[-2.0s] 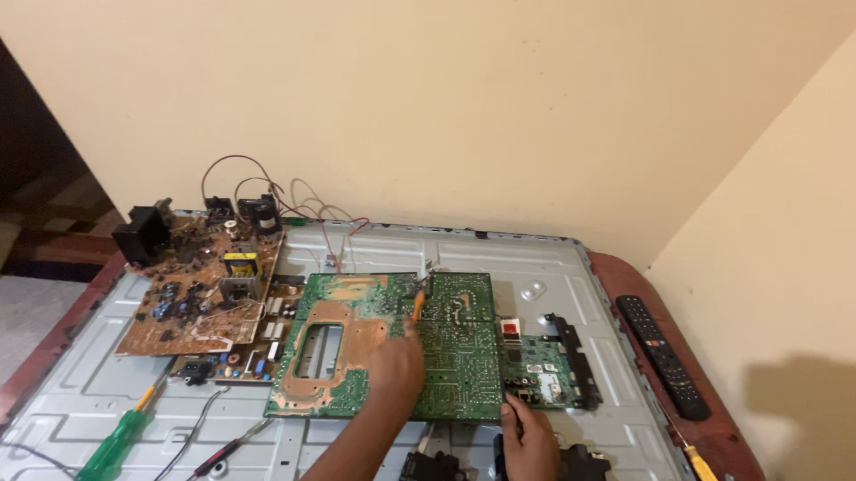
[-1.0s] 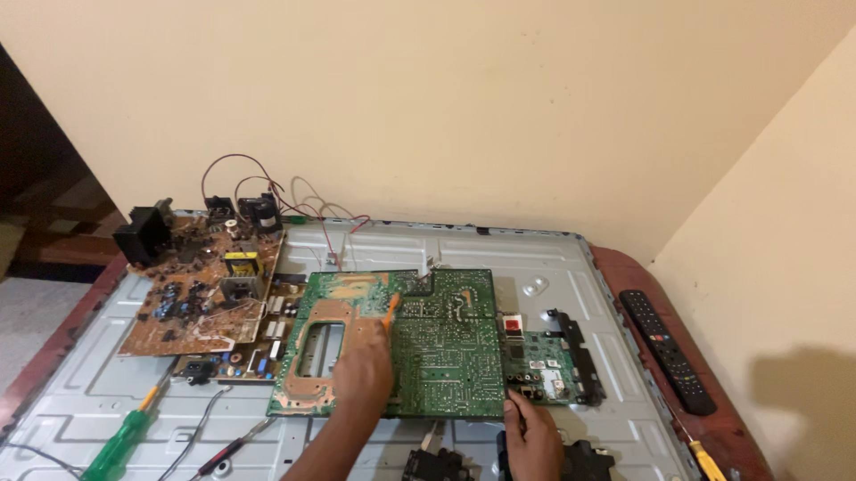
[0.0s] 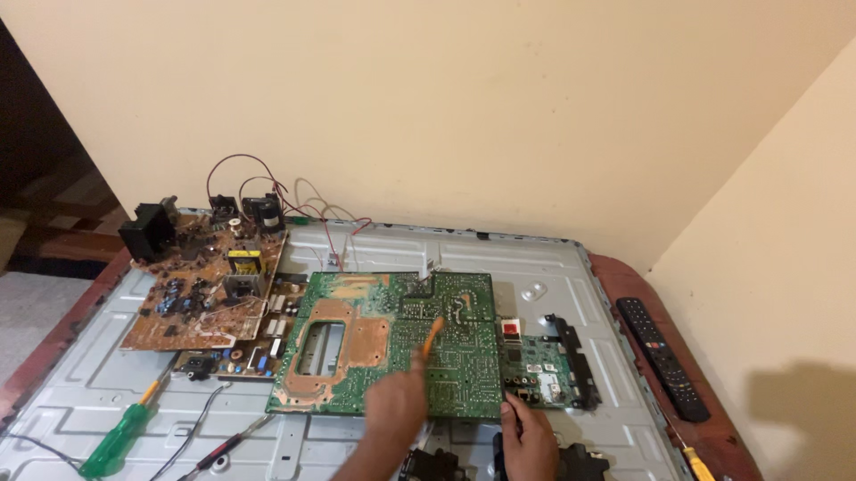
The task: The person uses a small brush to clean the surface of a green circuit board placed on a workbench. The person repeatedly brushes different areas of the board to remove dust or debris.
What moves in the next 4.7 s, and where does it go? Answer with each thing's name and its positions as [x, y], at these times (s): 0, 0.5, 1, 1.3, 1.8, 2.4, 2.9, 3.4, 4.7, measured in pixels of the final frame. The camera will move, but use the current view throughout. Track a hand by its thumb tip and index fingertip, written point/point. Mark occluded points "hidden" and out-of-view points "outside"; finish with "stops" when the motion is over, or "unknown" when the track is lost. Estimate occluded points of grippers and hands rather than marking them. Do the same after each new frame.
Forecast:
orange toothbrush: [429, 341] [429, 346] [403, 350] [396, 347] [439, 359] [432, 355] [421, 372] [440, 370] [509, 356]
left hand: [409, 383]/[414, 346] [411, 396]/[414, 353] [385, 406]/[385, 361] [378, 390]/[379, 353] [417, 415]/[423, 369] [413, 403]/[419, 364] [423, 405]/[414, 364] [411, 395]/[413, 371] [378, 431]/[394, 386]
right hand: [506, 408]/[511, 398] [507, 406]/[511, 393] [508, 408]/[511, 397] [508, 406]/[512, 394] [506, 408]/[510, 396] [507, 410]/[511, 398] [450, 430]/[455, 397] [455, 418]/[453, 385] [522, 383]/[529, 366]

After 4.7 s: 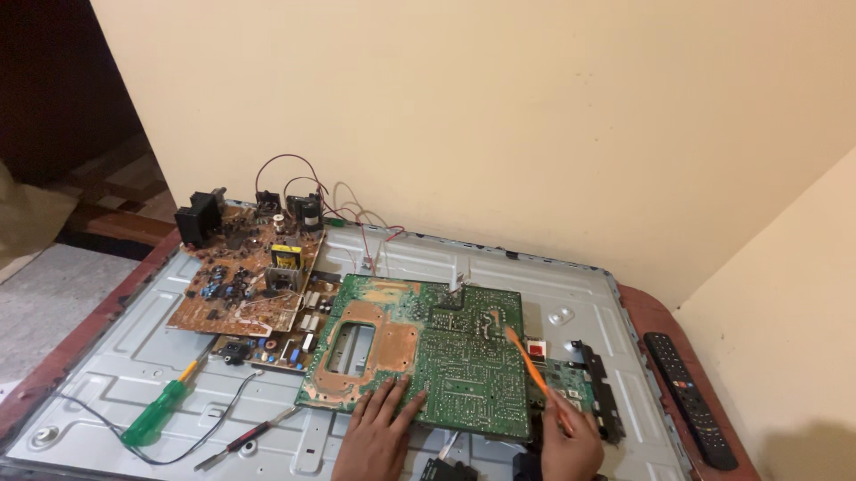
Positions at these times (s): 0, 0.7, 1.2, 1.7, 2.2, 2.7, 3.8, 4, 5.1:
orange toothbrush: [536, 375] [498, 385] [528, 381] [538, 378] [501, 392] [529, 382] [522, 343] [496, 353] [510, 349]
right hand: [548, 404]/[556, 387] [523, 415]/[524, 402] [547, 411]/[552, 397] [553, 407]/[558, 394] [530, 420]/[529, 407] [550, 412]/[553, 400] [543, 369]/[546, 354] [527, 380]/[526, 365] [533, 377]/[534, 363]

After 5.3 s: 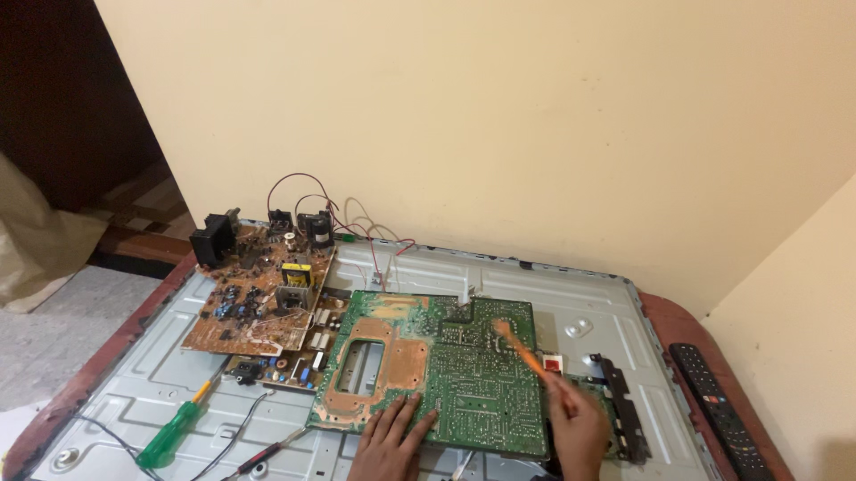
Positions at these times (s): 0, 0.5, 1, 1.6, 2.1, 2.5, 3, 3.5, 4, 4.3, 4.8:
orange toothbrush: [528, 358] [533, 337] [520, 328] [535, 331] [535, 327] [461, 353] [497, 356] [522, 361] [449, 371] stops
right hand: [553, 390]/[556, 379] [552, 363]/[552, 348] [529, 354]/[533, 341] [545, 363]/[550, 346] [541, 359]/[548, 342] [471, 386]/[475, 372] [503, 398]/[509, 376] [524, 398]/[531, 378] [461, 415]/[465, 389] [464, 412]/[467, 389] [458, 407]/[463, 384]

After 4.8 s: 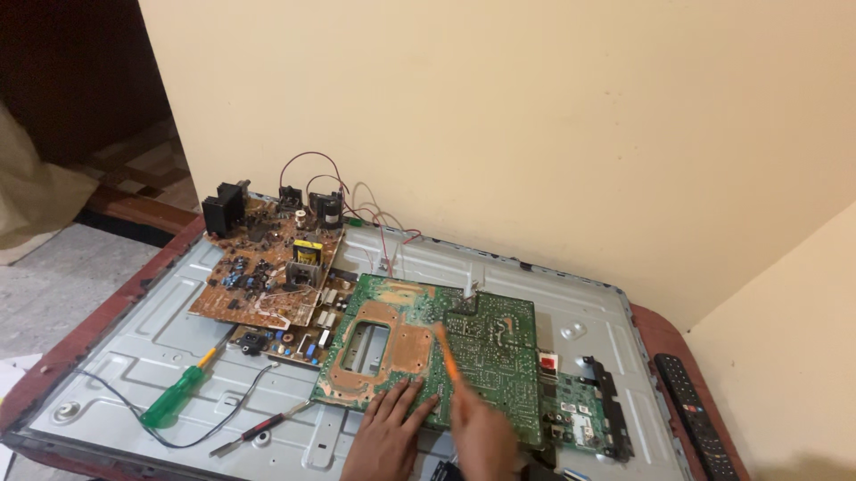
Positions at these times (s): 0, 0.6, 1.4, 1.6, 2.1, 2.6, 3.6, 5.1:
orange toothbrush: [449, 359] [485, 366] [439, 359] [441, 358] [433, 348] [460, 363] [454, 352] [350, 347]
large green circuit board: [435, 355] [435, 355] [435, 355] [435, 355] [435, 355] [435, 355] [435, 355] [453, 345]
left hand: [410, 436]/[431, 394] [414, 446]/[429, 396] [416, 407]/[416, 367] [421, 388]/[421, 361] [404, 380]/[415, 360] [436, 402]/[441, 370] [430, 396]/[442, 357] [332, 384]/[333, 355]
right hand: [456, 398]/[461, 376] [489, 414]/[496, 391] [544, 430]/[551, 406] [540, 432]/[548, 410] [541, 430]/[548, 408] [542, 428]/[545, 409] [540, 428]/[540, 415] [550, 405]/[544, 404]

